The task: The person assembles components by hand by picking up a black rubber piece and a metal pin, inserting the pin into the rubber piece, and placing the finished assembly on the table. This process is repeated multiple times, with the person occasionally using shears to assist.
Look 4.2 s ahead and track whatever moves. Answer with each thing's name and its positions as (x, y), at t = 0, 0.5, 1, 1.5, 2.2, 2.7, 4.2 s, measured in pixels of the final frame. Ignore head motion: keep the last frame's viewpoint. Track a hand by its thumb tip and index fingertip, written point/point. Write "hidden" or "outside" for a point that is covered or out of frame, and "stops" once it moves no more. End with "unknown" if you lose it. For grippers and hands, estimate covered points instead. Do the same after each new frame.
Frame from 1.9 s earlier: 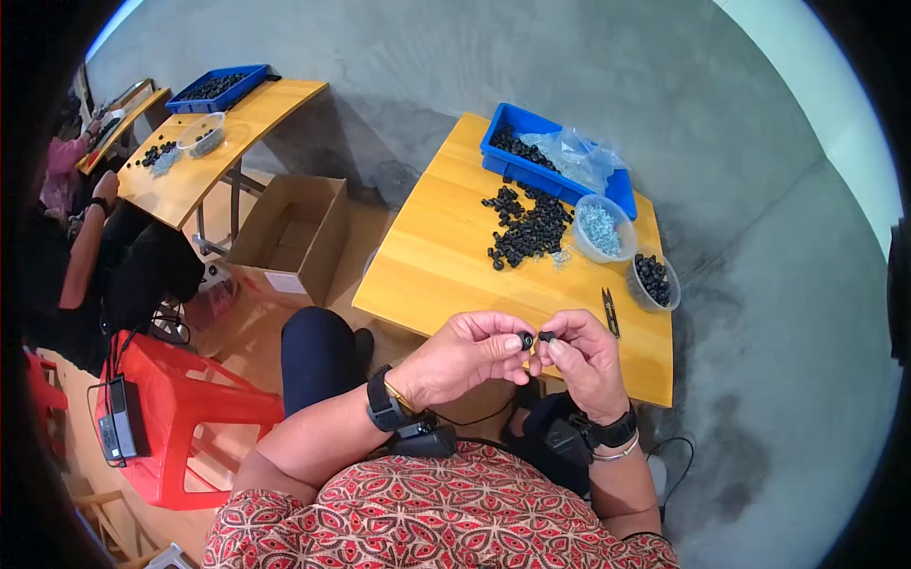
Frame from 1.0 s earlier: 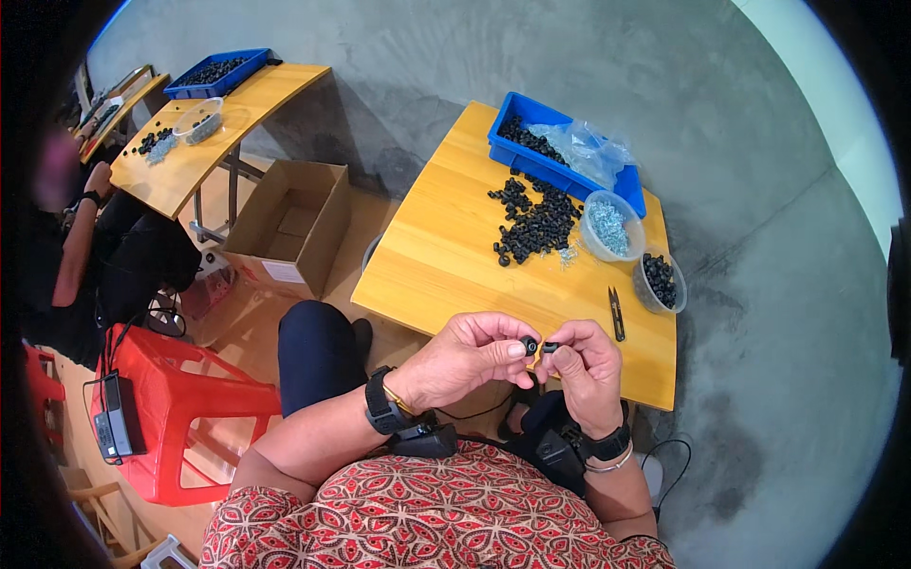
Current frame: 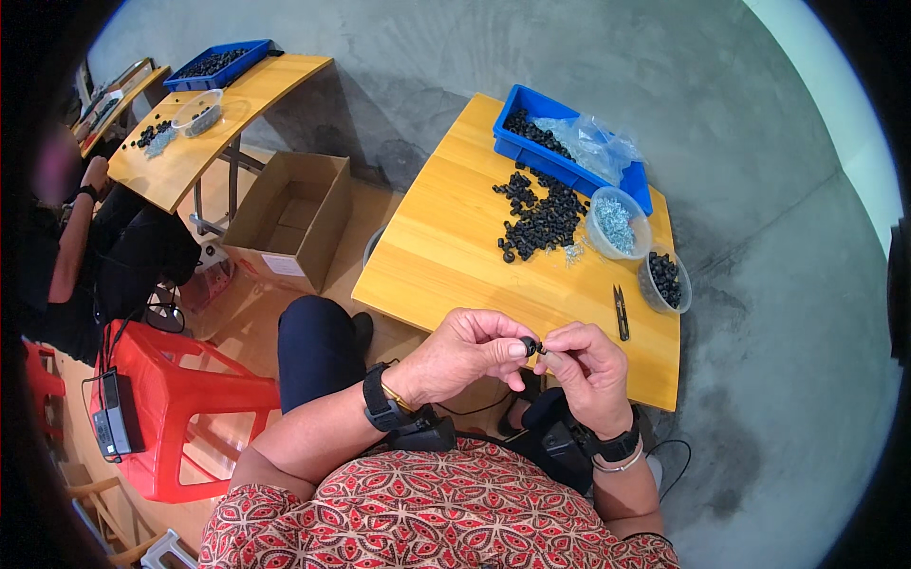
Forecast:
small black cylindrical piece: (544, 351) (538, 354) (535, 359) (533, 362) (531, 366) (531, 370) hidden
left hand: (519, 343)/(535, 339) (518, 345)/(533, 341) (519, 352)/(530, 351) (520, 345)/(529, 356) (519, 347)/(527, 359) (520, 351)/(528, 363) (515, 337)/(524, 348)
right hand: (547, 356)/(550, 345) (541, 358)/(543, 353) (538, 363)/(543, 355) (534, 370)/(545, 362) (534, 368)/(524, 337) (541, 373)/(526, 345) (529, 362)/(535, 357)

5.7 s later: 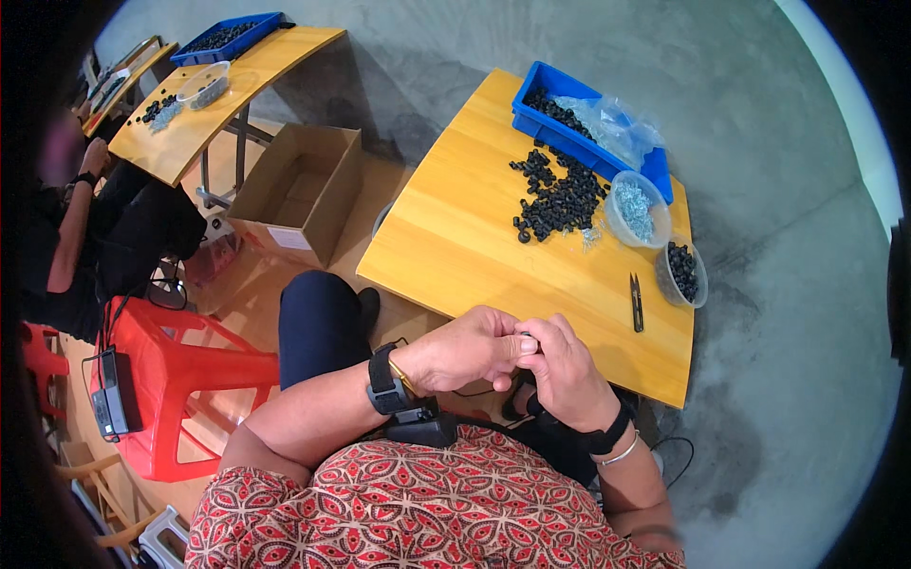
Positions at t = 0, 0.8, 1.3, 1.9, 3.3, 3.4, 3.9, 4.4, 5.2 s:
black round rubber cap: (531, 341) (531, 346) (560, 333) (549, 366) (580, 370) (582, 351) (561, 324) (551, 316) (535, 309)
left hand: (536, 345)/(543, 356) (526, 332)/(528, 353) (532, 362)/(539, 346) (582, 415)/(579, 367) (615, 407)/(595, 369) (616, 381)/(606, 351) (551, 313)/(557, 328) (539, 312)/(547, 319) (529, 311)/(536, 308)
right hand: (525, 359)/(525, 328) (518, 361)/(523, 329) (541, 350)/(549, 318) (532, 377)/(540, 345) (553, 384)/(571, 350) (559, 363)/(575, 332) (544, 337)/(557, 306) (548, 327)/(566, 318) (532, 325)/(545, 327)

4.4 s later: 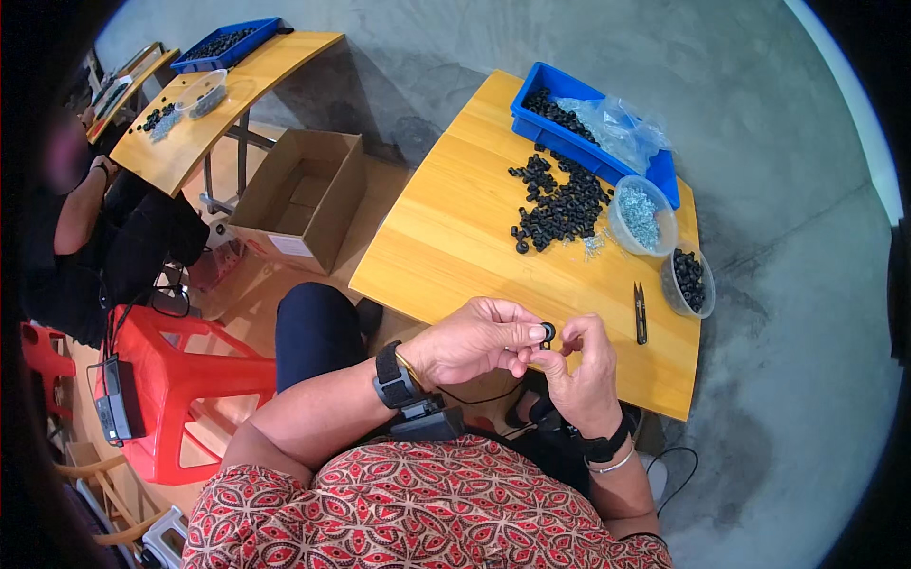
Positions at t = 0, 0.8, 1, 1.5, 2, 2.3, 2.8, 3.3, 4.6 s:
black round rubber cap: (547, 331) (532, 323) (518, 323) (507, 322) (506, 323) (509, 318) hidden hidden hidden
left hand: (534, 328)/(543, 334) (525, 325)/(534, 321) (512, 325)/(520, 320) (502, 328)/(507, 317) (500, 331)/(511, 318) (499, 329)/(510, 320) (499, 329)/(501, 322) stops
right hand: (543, 344)/(564, 333) (529, 339)/(542, 341) (516, 333)/(527, 335) (512, 329)/(523, 331) (515, 324)/(520, 323) (515, 319)/(522, 322) (511, 321)/(517, 327) (513, 321)/(517, 327) (516, 332)/(511, 334)

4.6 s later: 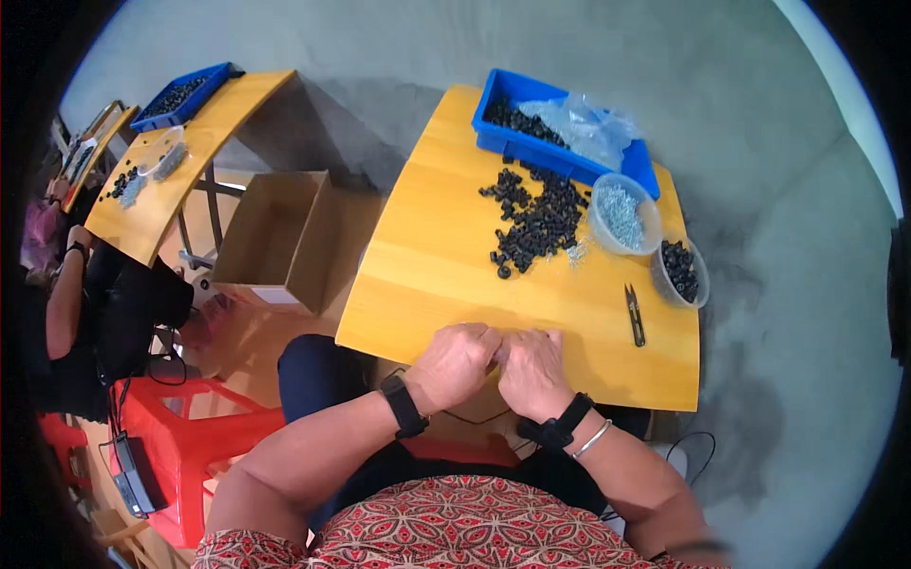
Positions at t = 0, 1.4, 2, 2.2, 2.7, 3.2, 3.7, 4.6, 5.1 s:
black round rubber cap: hidden (543, 359) (547, 403) (549, 403) (546, 392) (537, 400) (537, 393) (535, 394) (526, 378)
small black cylindrical piece: hidden (549, 370) (557, 394) (560, 402) (556, 392) (548, 400) (548, 397) (548, 393) hidden
left hand: (487, 359)/(486, 352) (525, 365)/(547, 359) (542, 391)/(550, 386) (536, 410)/(543, 411) (533, 391)/(546, 388) (537, 403)/(543, 397) (533, 402)/(543, 392) (528, 392)/(541, 393) (508, 373)/(511, 385)
right hand: (510, 356)/(505, 358) (548, 380)/(557, 375) (563, 415)/(567, 409) (559, 411)/(563, 404) (561, 401)/(567, 381) (556, 406)/(552, 392) (554, 397)/(547, 386) (550, 389)/(551, 380) (523, 384)/(525, 370)

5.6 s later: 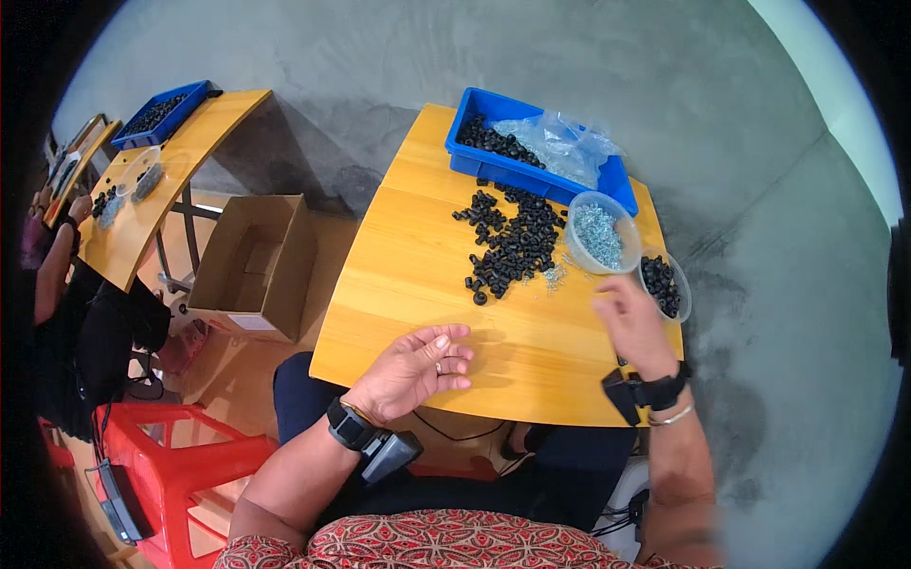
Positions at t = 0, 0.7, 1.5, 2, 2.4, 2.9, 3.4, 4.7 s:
handful of black rubber caps: hidden hidden hidden hidden hidden (521, 152) (527, 148) (446, 282)
left hand: (446, 338)/(466, 335) (434, 333)/(460, 317) (430, 328)/(453, 309) (427, 332)/(456, 314) (433, 334)/(462, 317) (431, 339)/(468, 333) (436, 342)/(468, 335) (472, 329)/(427, 268)
right hand: (603, 299)/(606, 288) (524, 212)/(525, 206) (533, 204)/(536, 193) (530, 172)/(535, 172) (508, 148)/(514, 144) (505, 156)/(515, 152) (516, 150)/(527, 144) (447, 267)/(442, 276)

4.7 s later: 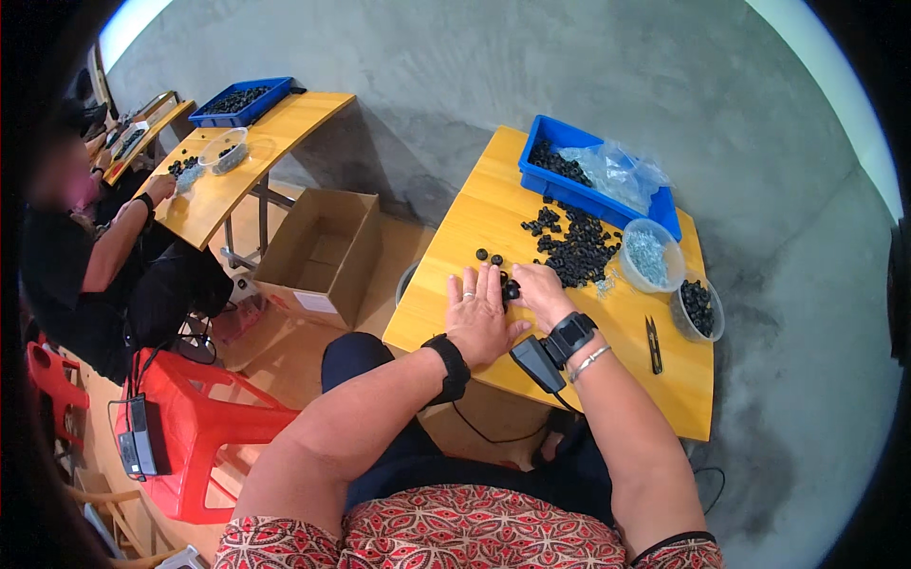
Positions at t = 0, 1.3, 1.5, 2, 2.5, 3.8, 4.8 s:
left hand: (525, 326)/(491, 267) (511, 312)/(501, 248) (508, 321)/(492, 246) (499, 369)/(483, 307) (499, 379)/(494, 319) (532, 314)/(533, 297) (531, 337)/(525, 337)
right hand: (508, 269)/(502, 278) (517, 329)/(519, 306) (535, 357)/(538, 328) (536, 392)/(544, 353) (569, 344)/(567, 328) (587, 333)/(587, 333) (579, 355)/(583, 354)

